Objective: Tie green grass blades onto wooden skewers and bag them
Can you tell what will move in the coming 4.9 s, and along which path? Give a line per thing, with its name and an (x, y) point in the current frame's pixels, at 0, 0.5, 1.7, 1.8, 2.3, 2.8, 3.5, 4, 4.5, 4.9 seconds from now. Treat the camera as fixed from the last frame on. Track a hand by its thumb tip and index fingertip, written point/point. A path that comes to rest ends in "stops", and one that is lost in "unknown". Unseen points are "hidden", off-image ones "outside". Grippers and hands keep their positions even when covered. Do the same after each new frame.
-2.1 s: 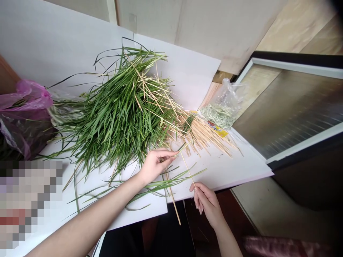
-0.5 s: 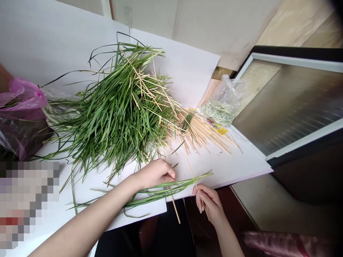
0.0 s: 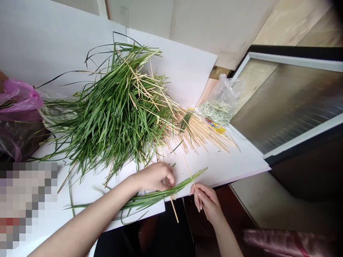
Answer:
wooden skewer with green grass blades: (192, 178) (191, 176) (184, 176) stops
left hand: (166, 187)/(173, 191) (166, 146)/(163, 148) (170, 150)/(166, 153) (171, 150)/(168, 154) (173, 151)/(169, 156) (173, 152)/(170, 158) (173, 154)/(170, 157) (172, 152)/(169, 152) (172, 155)/(170, 150) (173, 155)/(172, 151)
right hand: (196, 187)/(191, 196) (195, 185)/(190, 193) (190, 187)/(184, 192) stops

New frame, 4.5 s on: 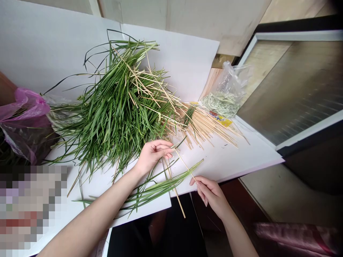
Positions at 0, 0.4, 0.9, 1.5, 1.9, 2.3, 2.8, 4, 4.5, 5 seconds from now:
wooden skewer with green grass blades: (189, 171) (190, 171) (190, 170) (189, 170) (189, 170) (189, 170) (189, 171) (189, 171) (191, 173) (172, 140)
left hand: (175, 151)/(173, 146) (176, 151)/(175, 147) (175, 151)/(175, 150) (176, 151)/(175, 143) (176, 153)/(176, 147) (176, 152)/(176, 146) (175, 152)/(176, 148) (182, 162)/(181, 162) (182, 167)/(186, 165) (119, 118)/(129, 122)
right hand: (196, 180)/(190, 187) (196, 180)/(191, 186) (197, 180)/(191, 186) (197, 181)/(191, 187) (197, 181)/(192, 186) (197, 181)/(191, 186) (197, 181)/(191, 187) (197, 181)/(191, 187) (197, 182)/(191, 186) (189, 134)/(185, 134)

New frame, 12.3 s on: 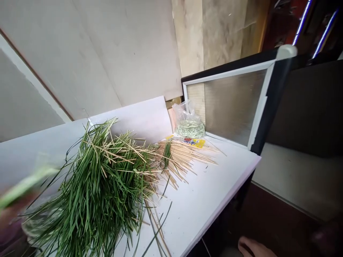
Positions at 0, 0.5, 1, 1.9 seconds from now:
small bunch of green grass blades: hidden (158, 201) (153, 201) (161, 211)

